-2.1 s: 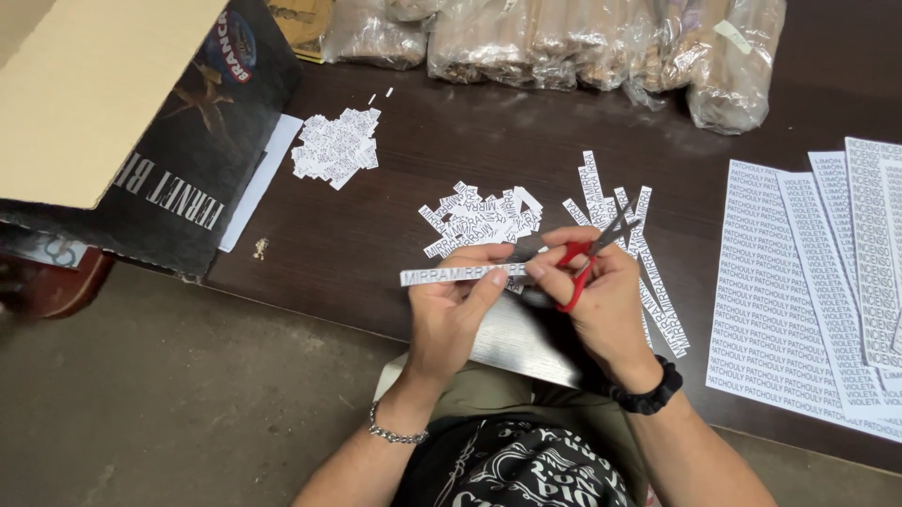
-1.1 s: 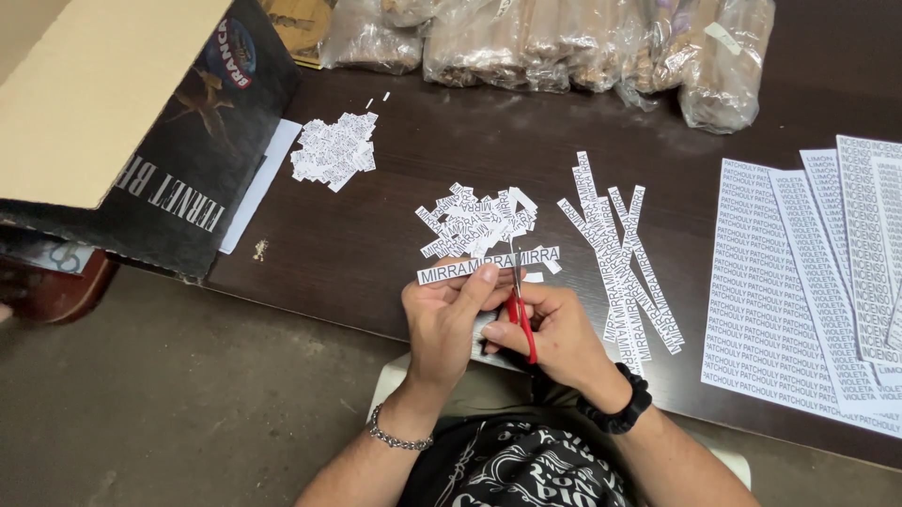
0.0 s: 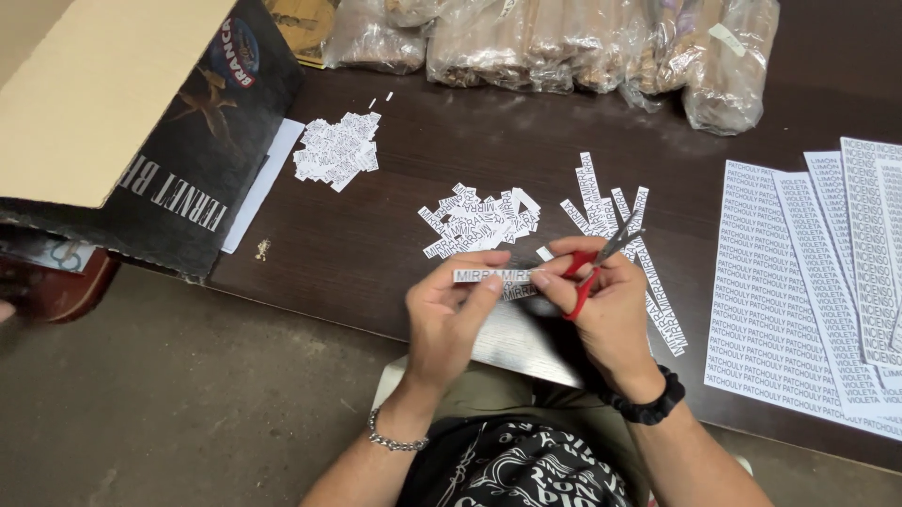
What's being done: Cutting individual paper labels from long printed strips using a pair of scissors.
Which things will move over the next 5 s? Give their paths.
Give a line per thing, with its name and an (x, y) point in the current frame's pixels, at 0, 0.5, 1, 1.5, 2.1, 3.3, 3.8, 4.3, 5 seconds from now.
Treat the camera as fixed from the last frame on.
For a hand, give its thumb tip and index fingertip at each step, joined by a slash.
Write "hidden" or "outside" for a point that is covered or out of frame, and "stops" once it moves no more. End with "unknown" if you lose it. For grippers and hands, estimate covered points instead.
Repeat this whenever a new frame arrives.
red-handled scissors: (595, 263) (518, 313) (522, 308) (517, 298) (765, 342) (798, 346) (804, 329) (649, 285) (513, 301)
MIRRA paper strip: (498, 276) (511, 256) (516, 269) (491, 262) hidden hidden hidden hidden hidden
MIRRA paper strip: (653, 277) (653, 277) (653, 277) (653, 277) (653, 277) (661, 272) (679, 229) (492, 278) (425, 260)
left hand: (501, 279)/(502, 276) (485, 264)/(493, 271) (494, 270)/(498, 281) (486, 263)/(491, 272) (536, 368)/(536, 361) (648, 256)/(651, 268) (643, 245)/(632, 274) (509, 293)/(502, 306) (478, 253)/(490, 265)
right hand: (533, 278)/(551, 247) (482, 350)/(482, 314) (486, 337)/(488, 322) (479, 326)/(482, 320) (792, 378)/(693, 358) (797, 362)/(722, 337) (704, 309)/(744, 278) (574, 297)/(597, 267) (474, 336)/(478, 304)

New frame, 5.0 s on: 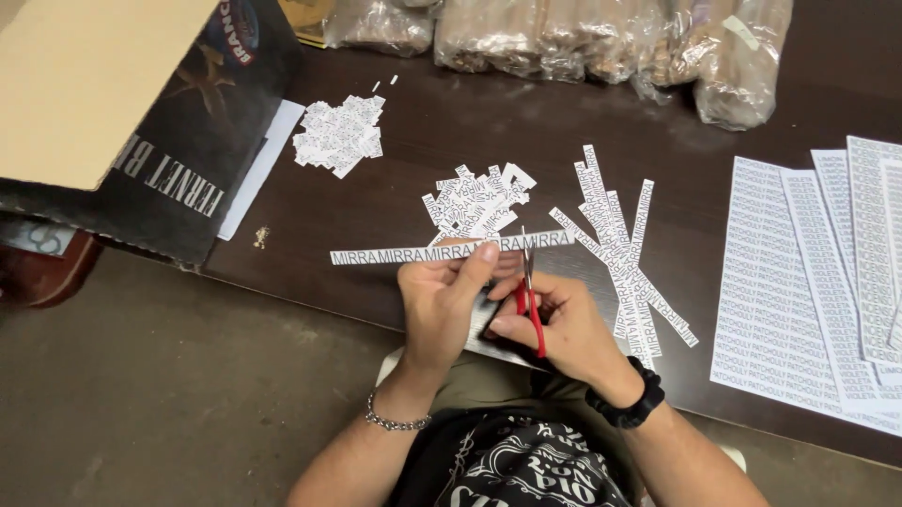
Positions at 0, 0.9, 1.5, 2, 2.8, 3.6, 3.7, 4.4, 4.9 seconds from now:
red-handled scissors: (528, 293) (522, 291) (564, 248) (592, 241) (511, 291) (554, 256) (567, 244) (520, 289) (519, 288)
MIRRA paper strip: (452, 251) (454, 252) (430, 257) (429, 247) (459, 253) (435, 252) (452, 259) (492, 244) (492, 248)
left hand: (500, 244)/(509, 257) (492, 255)/(500, 264) (491, 251)/(497, 258) (459, 247)/(462, 260) (492, 251)/(499, 260) (485, 250)/(489, 258) (504, 256)/(506, 261) (494, 241)/(499, 248) (499, 249)/(504, 254)
right hand: (489, 328)/(492, 295) (479, 325)/(481, 303) (518, 262)/(518, 236) (540, 259)/(541, 236) (477, 324)/(476, 299) (508, 271)/(510, 239) (511, 264)/(523, 227) (489, 328)/(487, 293) (484, 325)/(482, 302)

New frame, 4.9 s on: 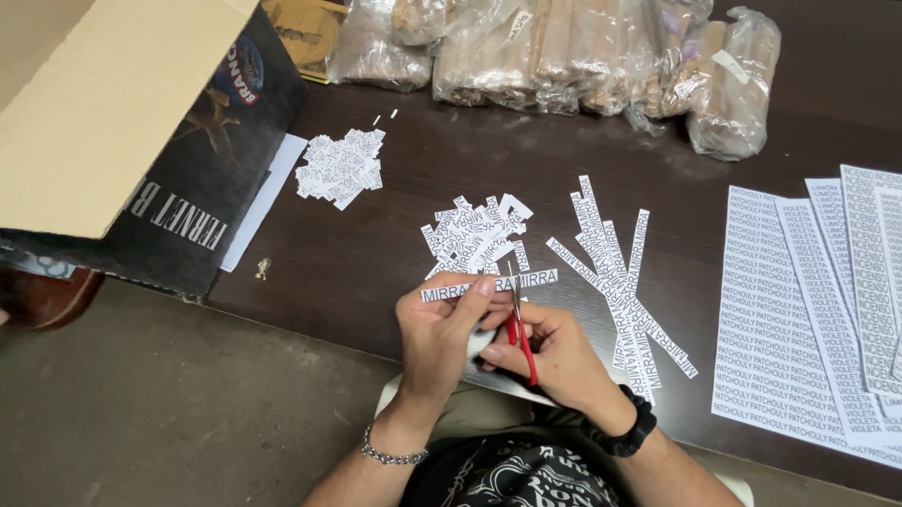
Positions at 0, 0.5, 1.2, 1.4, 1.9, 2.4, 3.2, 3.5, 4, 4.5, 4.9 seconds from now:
red-handled scissors: (517, 320) (516, 321) (600, 279) (546, 315) (510, 324) (509, 325) (706, 369) (839, 385) (821, 403) (840, 411) (766, 368)
MIRRA paper strip: (606, 294) (606, 294) (606, 294) (606, 294) (606, 294) (606, 294) (606, 294) (606, 294) (606, 294) (600, 305) (594, 277)
left hand: (496, 284)/(501, 288) (496, 286)/(502, 288) (491, 297)/(492, 300) (466, 280)/(474, 287) (492, 291)/(496, 297) (490, 292)/(495, 299) (491, 316)/(460, 338) (584, 386)/(561, 309) (557, 258)/(576, 274) (547, 264)/(566, 275) (594, 274)/(594, 268)
right hand: (482, 357)/(481, 333) (476, 355)/(477, 336) (539, 294)/(555, 265) (507, 338)/(502, 306) (476, 357)/(479, 340) (468, 357)/(475, 349) (749, 397)/(652, 383) (882, 426)/(773, 410) (813, 415)/(732, 401) (825, 427)/(748, 422) (689, 365)/(703, 342)

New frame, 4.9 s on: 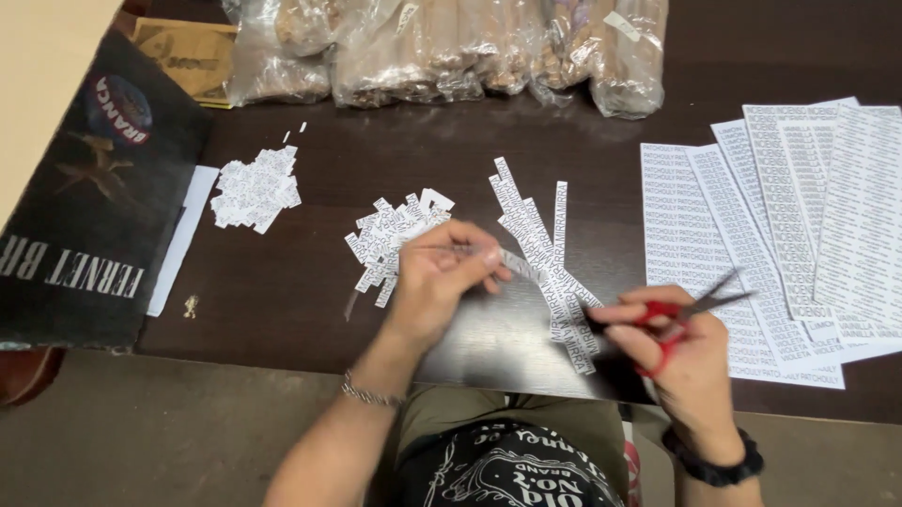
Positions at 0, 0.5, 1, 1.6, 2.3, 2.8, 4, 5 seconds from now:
red-handled scissors: (679, 318) (567, 260) (445, 322) (432, 319) (489, 256) (435, 320) (479, 269) (442, 323)
MIRRA paper strip: (505, 259) (394, 293) (363, 305) (358, 304) (364, 300) (369, 290) (368, 301) (407, 294)
left hand: (500, 257)/(499, 252) (450, 285)/(452, 291) (409, 289)/(417, 295) (398, 288)/(407, 295) (401, 291)/(406, 289) (394, 288)/(403, 296) (409, 298)/(414, 282) (409, 295)/(420, 318)
right hand: (611, 328)/(622, 303) (508, 285)/(523, 246) (415, 362)/(416, 341) (400, 359)/(403, 342) (435, 283)/(451, 251) (404, 361)/(402, 332) (427, 297)/(440, 267) (412, 361)/(410, 338)

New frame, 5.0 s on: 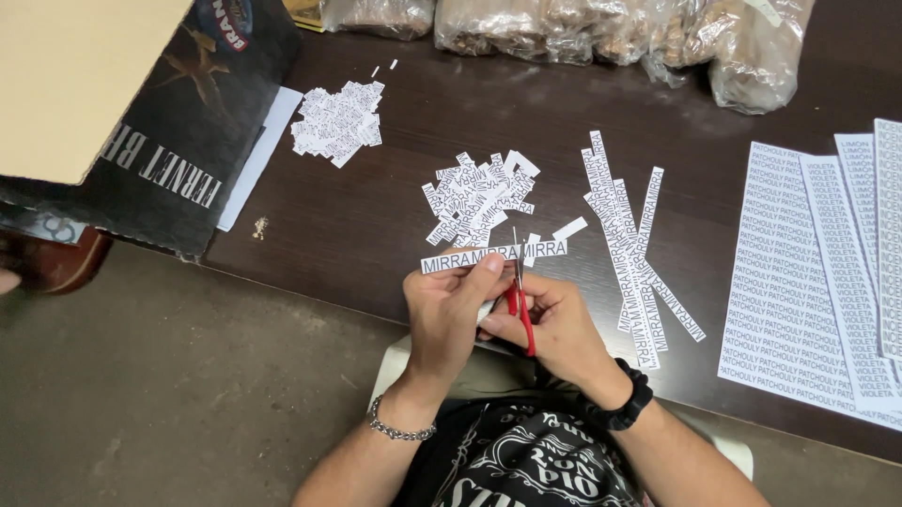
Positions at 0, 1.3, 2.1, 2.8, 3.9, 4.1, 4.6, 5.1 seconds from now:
red-handled scissors: (519, 292) (603, 240) (511, 289) (514, 274) (826, 387) (829, 391) (829, 416) (753, 314)
MIRRA paper strip: (493, 255) (496, 257) (507, 250) (482, 240) hidden hidden hidden hidden
MIRRA paper strip: (647, 270) (647, 270) (647, 270) (647, 270) (647, 270) (647, 270) (615, 272) (705, 289)
left hand: (503, 256)/(507, 281) (483, 260)/(490, 261) (492, 258)/(496, 272) (489, 237)/(497, 253) (643, 369)/(656, 330) (644, 321)/(663, 332) (639, 285)/(653, 294) (729, 303)/(729, 296)
right hand: (482, 324)/(481, 301) (537, 254)/(555, 227) (475, 318)/(481, 310) (504, 259)/(483, 320) (819, 408)/(739, 375) (819, 410)/(742, 377) (818, 430)/(765, 449) (680, 307)/(705, 278)

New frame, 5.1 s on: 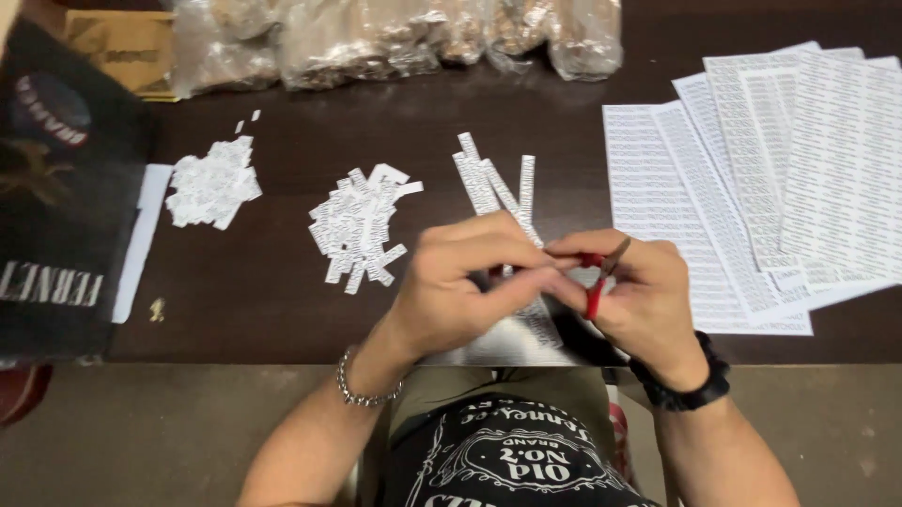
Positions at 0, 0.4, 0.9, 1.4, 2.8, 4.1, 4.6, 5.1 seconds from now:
red-handled scissors: (603, 272) (544, 258) (438, 300) (416, 295) (462, 237) (458, 247) (428, 282) (397, 305)
MIRRA paper strip: (543, 263) (368, 283) (277, 270) (325, 281) (301, 279) (328, 286) (323, 270) (353, 274)
left hand: (555, 273)/(553, 266) (345, 289)/(351, 291) (323, 244)/(339, 254) (374, 258)/(386, 265) (331, 265)/(344, 278) (366, 268)/(377, 256) (326, 268)/(344, 284) (357, 265)/(377, 284)
right hand: (543, 282)/(557, 250) (476, 275)/(491, 248) (408, 348)/(403, 308) (394, 332)/(396, 313) (413, 265)/(421, 247) (401, 268)/(413, 243) (397, 318)/(396, 287) (363, 345)/(368, 332)

